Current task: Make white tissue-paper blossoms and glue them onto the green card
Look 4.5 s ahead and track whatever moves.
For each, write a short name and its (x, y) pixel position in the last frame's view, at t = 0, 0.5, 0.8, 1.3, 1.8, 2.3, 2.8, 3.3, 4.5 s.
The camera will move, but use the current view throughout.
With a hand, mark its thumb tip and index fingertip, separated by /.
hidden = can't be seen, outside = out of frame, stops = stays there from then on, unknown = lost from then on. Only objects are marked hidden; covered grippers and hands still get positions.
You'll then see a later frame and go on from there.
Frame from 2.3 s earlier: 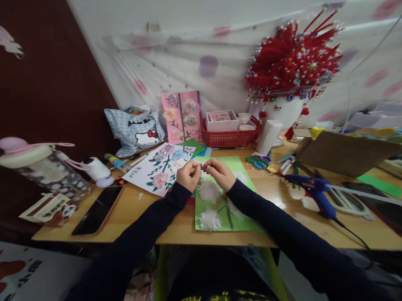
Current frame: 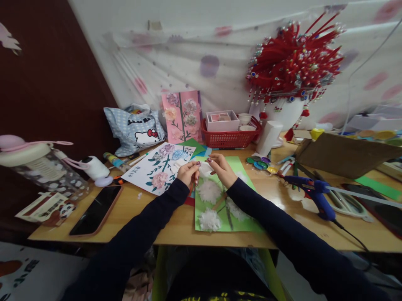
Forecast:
left hand: (202, 162)/(200, 167) (204, 164)/(199, 167) (205, 165)/(199, 171) (207, 169)/(201, 174) (203, 164)/(205, 164) (202, 166)/(204, 166) stops
right hand: (208, 161)/(210, 158) (208, 163)/(213, 158) (208, 165)/(207, 176) (204, 171)/(206, 180) (209, 165)/(207, 172) (207, 167)/(207, 175) (207, 168)/(205, 174) (208, 169)/(204, 173) (208, 170)/(204, 171)

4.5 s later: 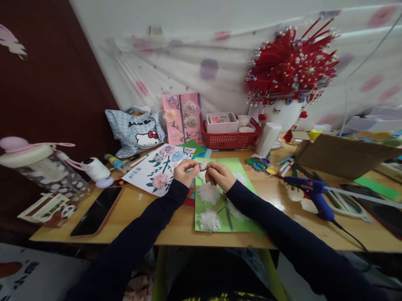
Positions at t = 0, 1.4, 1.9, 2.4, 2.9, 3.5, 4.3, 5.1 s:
small white tissue-paper piece: (203, 167) (183, 162) (206, 166) (203, 168) stops
left hand: (200, 165)/(199, 166) (189, 163)/(186, 155) (205, 168)/(204, 165) (204, 168)/(197, 169) (205, 170)/(197, 169) (201, 165)/(203, 165) (200, 165)/(201, 167) (201, 167)/(205, 166)
right hand: (208, 171)/(204, 172) (213, 166)/(208, 167) (208, 162)/(206, 175) (205, 168)/(203, 172) (204, 167)/(205, 174) (206, 166)/(205, 171) (205, 171)/(202, 174) (206, 167)/(204, 170)

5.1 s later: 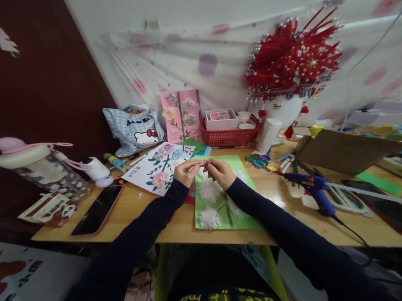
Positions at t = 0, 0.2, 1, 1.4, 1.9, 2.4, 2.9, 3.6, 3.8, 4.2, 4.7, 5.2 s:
small white tissue-paper piece: (202, 163) (203, 163) (203, 163) (204, 163) (205, 163) (205, 163) (205, 163) (205, 165) (205, 164) (199, 162) (178, 155) (168, 149)
left hand: (200, 165)/(204, 163) (200, 165)/(204, 163) (199, 164)/(203, 162) (201, 165)/(205, 164) (201, 166)/(206, 165) (202, 166)/(205, 164) (204, 166)/(198, 168) (206, 168)/(201, 170) (206, 169)/(202, 161) (198, 160)/(197, 160) (179, 155)/(178, 155) (168, 151)/(165, 144)
right hand: (206, 165)/(203, 168) (206, 164)/(204, 167) (208, 164)/(204, 167) (208, 162)/(206, 167) (209, 165)/(207, 167) (208, 164)/(207, 167) (207, 163)/(205, 166) (206, 167)/(207, 169) (208, 165)/(207, 165) (205, 167)/(205, 168) (213, 164)/(211, 165) (208, 165)/(207, 159)

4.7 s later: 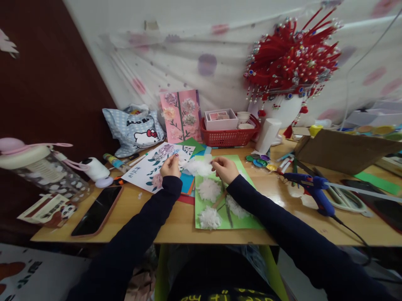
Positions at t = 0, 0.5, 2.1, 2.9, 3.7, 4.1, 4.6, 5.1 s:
small white tissue-paper piece: (178, 156) (168, 149) (177, 162) (171, 150) (207, 159) (211, 159) (213, 157) (206, 153)
left hand: (179, 156)/(178, 155) (167, 152)/(165, 145) (177, 165)/(180, 164) (176, 150)/(170, 150) (208, 162)/(200, 162) (209, 162)/(209, 157) (209, 159)/(212, 159) (199, 153)/(198, 153)
right hand: (212, 164)/(211, 165) (208, 166)/(207, 159) (269, 135)/(266, 126) (261, 136)/(257, 135) (207, 160)/(211, 160) (213, 158)/(216, 156) (215, 157)/(217, 153) (221, 161)/(220, 154)

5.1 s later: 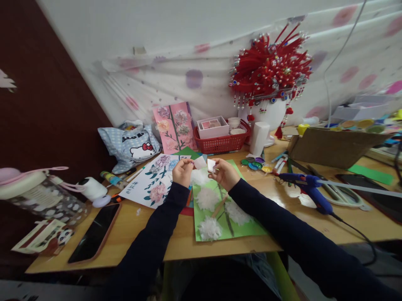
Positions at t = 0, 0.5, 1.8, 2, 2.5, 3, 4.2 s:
left hand: (193, 163)/(192, 163) (199, 165)/(196, 166) (201, 167)/(202, 165) (200, 167)/(202, 166) (201, 169)/(205, 168) (202, 168)/(204, 168) (188, 162)/(188, 162)
right hand: (214, 169)/(213, 162) (207, 163)/(213, 169) (206, 167)/(205, 170) (206, 169)/(205, 172) (208, 168)/(207, 173) (208, 170)/(206, 176) (212, 167)/(207, 171)

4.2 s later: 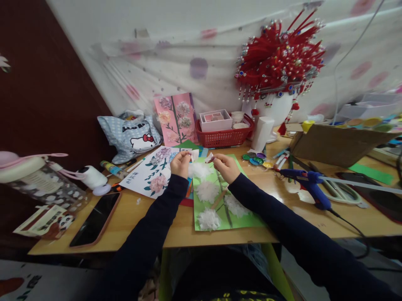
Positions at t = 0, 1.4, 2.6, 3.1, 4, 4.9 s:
small white tissue-paper piece: (194, 155) (207, 160) (209, 160) (207, 159) (207, 159) (209, 163)
left hand: (190, 154)/(189, 154) (207, 162)/(203, 161) (206, 161)/(200, 164) (206, 162)/(200, 164) (208, 161)/(204, 158) (207, 160)/(206, 162)
right hand: (214, 159)/(208, 164) (209, 159)/(212, 159) (215, 159)/(213, 162) (210, 158)/(211, 161) (210, 159)/(211, 161) (213, 148)/(202, 155)

